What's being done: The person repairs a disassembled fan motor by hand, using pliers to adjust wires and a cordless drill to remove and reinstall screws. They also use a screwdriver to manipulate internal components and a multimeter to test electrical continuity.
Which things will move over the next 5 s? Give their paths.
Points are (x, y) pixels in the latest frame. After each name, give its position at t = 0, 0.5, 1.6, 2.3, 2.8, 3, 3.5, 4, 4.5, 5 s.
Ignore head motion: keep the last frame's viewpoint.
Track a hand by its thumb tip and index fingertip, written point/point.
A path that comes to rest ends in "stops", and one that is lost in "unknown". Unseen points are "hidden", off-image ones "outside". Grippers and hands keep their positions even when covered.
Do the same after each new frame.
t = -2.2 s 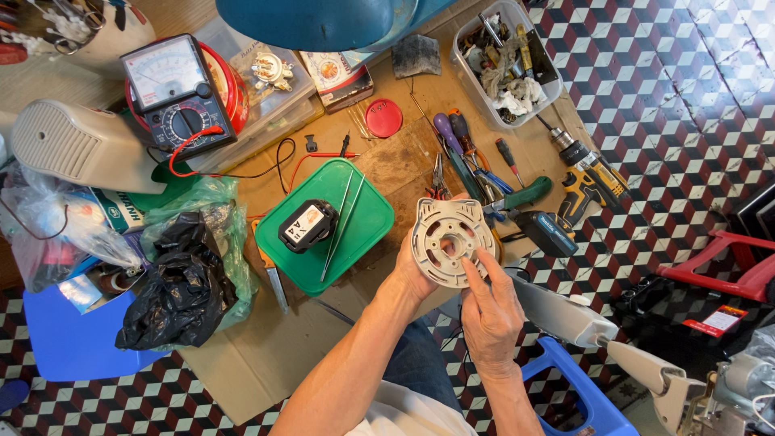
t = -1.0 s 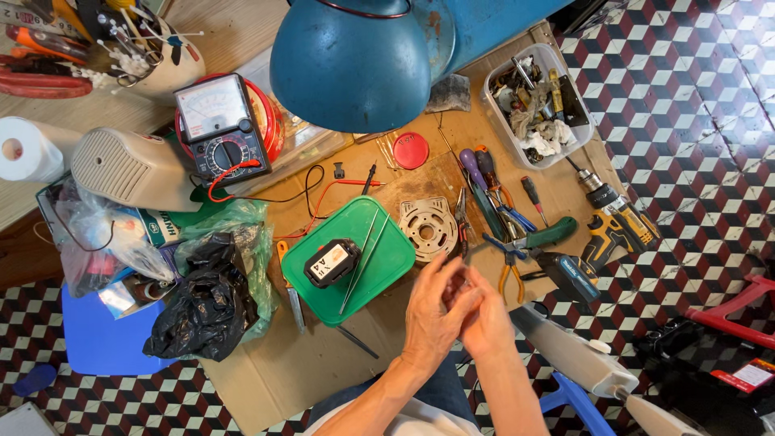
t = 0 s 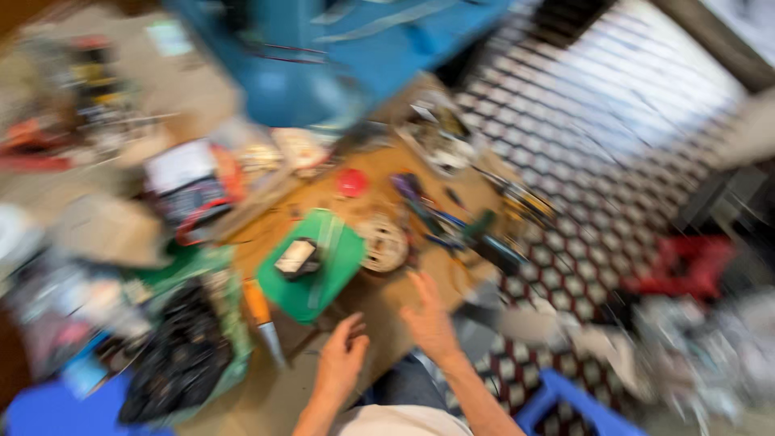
pedestal fan with exposed motor: (593, 345) (593, 345) (581, 315) (585, 322) stops
left hand: (365, 335)/(359, 317) (486, 409)/(488, 394) (654, 404)/(643, 375) (698, 413)/(711, 391) (696, 411)/(706, 388) (696, 409)/(704, 385) stops
right hand: (405, 304)/(411, 280) outside outside outside outside outside outside outside outside outside

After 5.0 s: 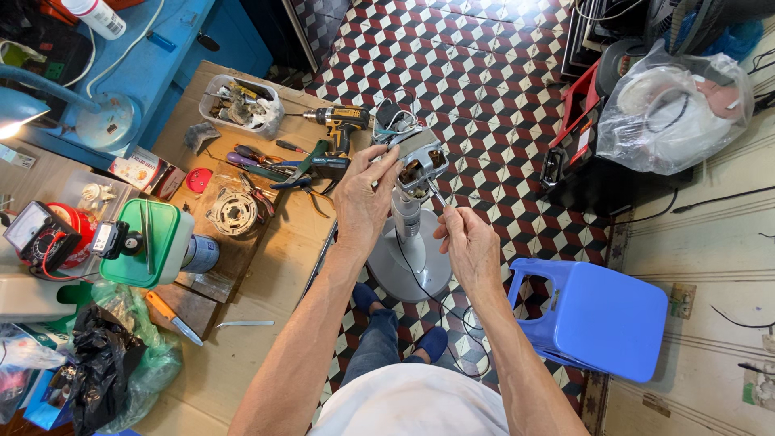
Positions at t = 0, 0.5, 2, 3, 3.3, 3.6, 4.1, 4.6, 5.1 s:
pedestal fan with exposed motor: (414, 177) (412, 176) (387, 127) (403, 152) (402, 168) (394, 187) (435, 210) (486, 275) (484, 288)
left hand: (399, 168)/(395, 147) (396, 169)/(392, 147) (360, 103)/(357, 87) (372, 151)/(345, 122) (312, 218)/(303, 201) (336, 242)/(331, 228) (429, 233)/(407, 191) (449, 272)/(453, 233) (452, 284)/(455, 261)
right hand: (448, 208)/(439, 226) (451, 204)/(434, 229) (407, 147)/(401, 168) (439, 194)/(433, 215) (437, 209)/(431, 223) (434, 235)/(429, 246) (466, 267)/(457, 278) (550, 369)/(531, 369) (596, 309)/(583, 315)

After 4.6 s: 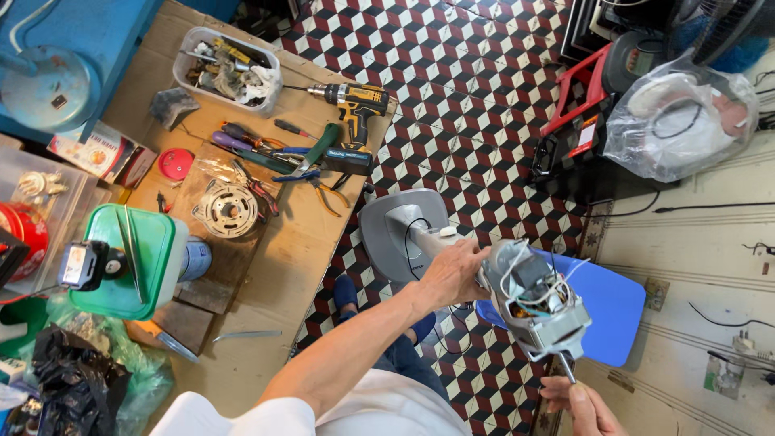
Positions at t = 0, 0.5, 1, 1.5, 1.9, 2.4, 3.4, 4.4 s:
pedestal fan with exposed motor: (515, 288) (511, 302) (444, 230) (419, 215) (448, 179) (472, 194) (491, 207) (491, 207)
left hand: (489, 293)/(496, 253) (486, 302)/(491, 277) (471, 256)/(459, 235) (451, 234)/(463, 211) (472, 205)/(462, 210) (433, 243)/(423, 215) (451, 225)/(453, 209) (334, 215)/(346, 227)
right hand: (579, 387)/(556, 383) (634, 338)/(619, 342) (597, 201)/(575, 208) (563, 389)/(554, 393) (517, 375)/(512, 378) (478, 353)/(470, 355) (487, 244)/(498, 226) (393, 262)/(393, 254)

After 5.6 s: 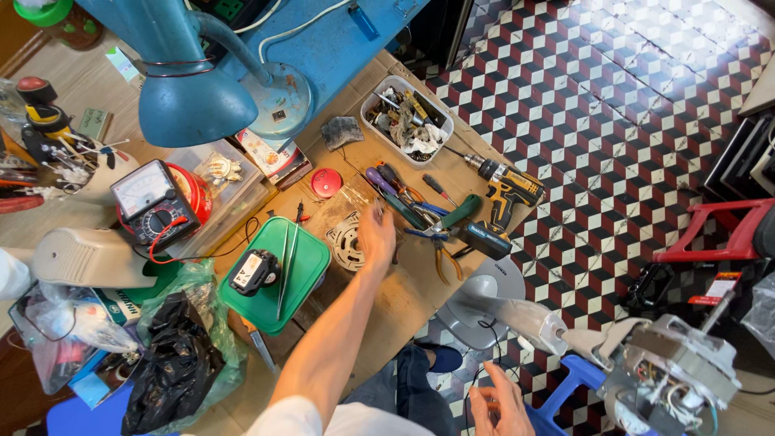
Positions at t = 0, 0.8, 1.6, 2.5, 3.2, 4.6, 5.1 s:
pedestal fan with exposed motor: (636, 357) (636, 357) (636, 357) (636, 357) (636, 357) (636, 357) (624, 385)
left hand: (389, 205)/(380, 199) (386, 177)/(376, 175) (380, 202)/(379, 206) outside outside (635, 399)/(645, 368) (746, 389)/(690, 334)
right hand: (475, 390)/(488, 363) (467, 409)/(483, 392) (399, 294)/(398, 275) (277, 288)/(270, 252) (286, 312)/(265, 286) outside outside

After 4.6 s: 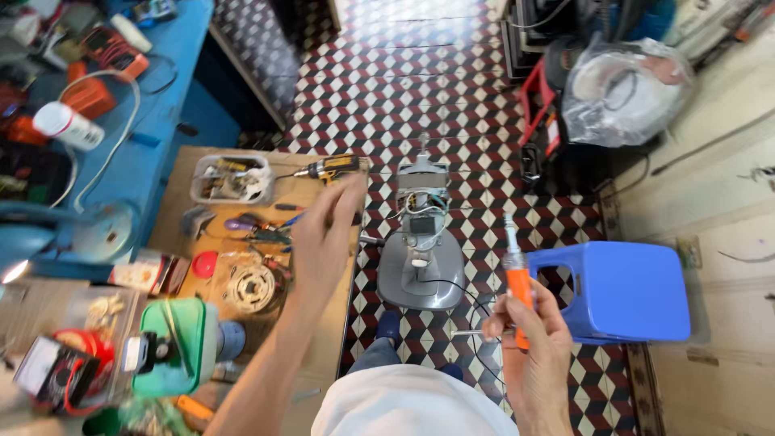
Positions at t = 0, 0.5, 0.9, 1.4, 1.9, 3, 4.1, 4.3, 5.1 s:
pedestal fan with exposed motor: (423, 212) (430, 219) (432, 226) (434, 228) (433, 227) (436, 228) stops
orange-handled screwdriver: (517, 285) (473, 288) (459, 277) (471, 275) (461, 273) (465, 272) (461, 262) (465, 260) (473, 269)
thin metal screwdriver bit: (470, 333) (421, 328) (416, 318) (430, 319) (417, 323) (424, 326) (415, 313) (423, 301) hidden
left hand: (349, 205)/(353, 186) (453, 161)/(439, 160) (450, 166)/(441, 167) (449, 166)/(440, 169) (448, 166)/(437, 167) (461, 178)/(445, 167) (457, 171)/(443, 168) (460, 173)/(445, 165) (446, 164)/(456, 178)
right hand: (517, 301)/(516, 280) (473, 297)/(469, 285) (461, 288)/(456, 270) (474, 287)/(465, 275) (467, 287)/(458, 271) (478, 284)/(459, 273) (475, 269)/(455, 259) (464, 269)/(456, 263) (462, 287)/(480, 273)

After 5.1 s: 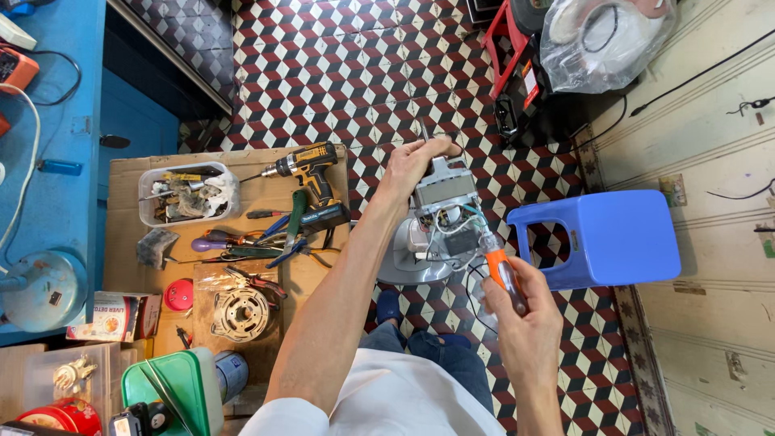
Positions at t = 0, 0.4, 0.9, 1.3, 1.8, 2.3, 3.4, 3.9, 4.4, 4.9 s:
orange-handled screwdriver: (495, 260) (518, 257) (448, 265) (450, 266) (449, 267) (449, 266) (446, 271) (441, 267) (435, 260) (434, 260)
thin metal screwdriver bit: hidden hidden (426, 335) (415, 331) (416, 336) (416, 335) (422, 327) (418, 324) (417, 320) hidden
left hand: (445, 141)/(455, 155) (439, 122)/(456, 138) (437, 122)/(457, 137) (439, 125)/(455, 138) (437, 125)/(453, 138) (437, 127)/(453, 139) (433, 132)/(450, 144) stops
right hand: (488, 284)/(502, 263) (514, 287)/(532, 263) (449, 291)/(455, 270) (451, 292)/(453, 274) (455, 290)/(449, 273) (456, 290)/(448, 273) (455, 271)/(441, 277) (448, 270)/(432, 277) (443, 263)/(426, 274) (432, 267)/(436, 263)

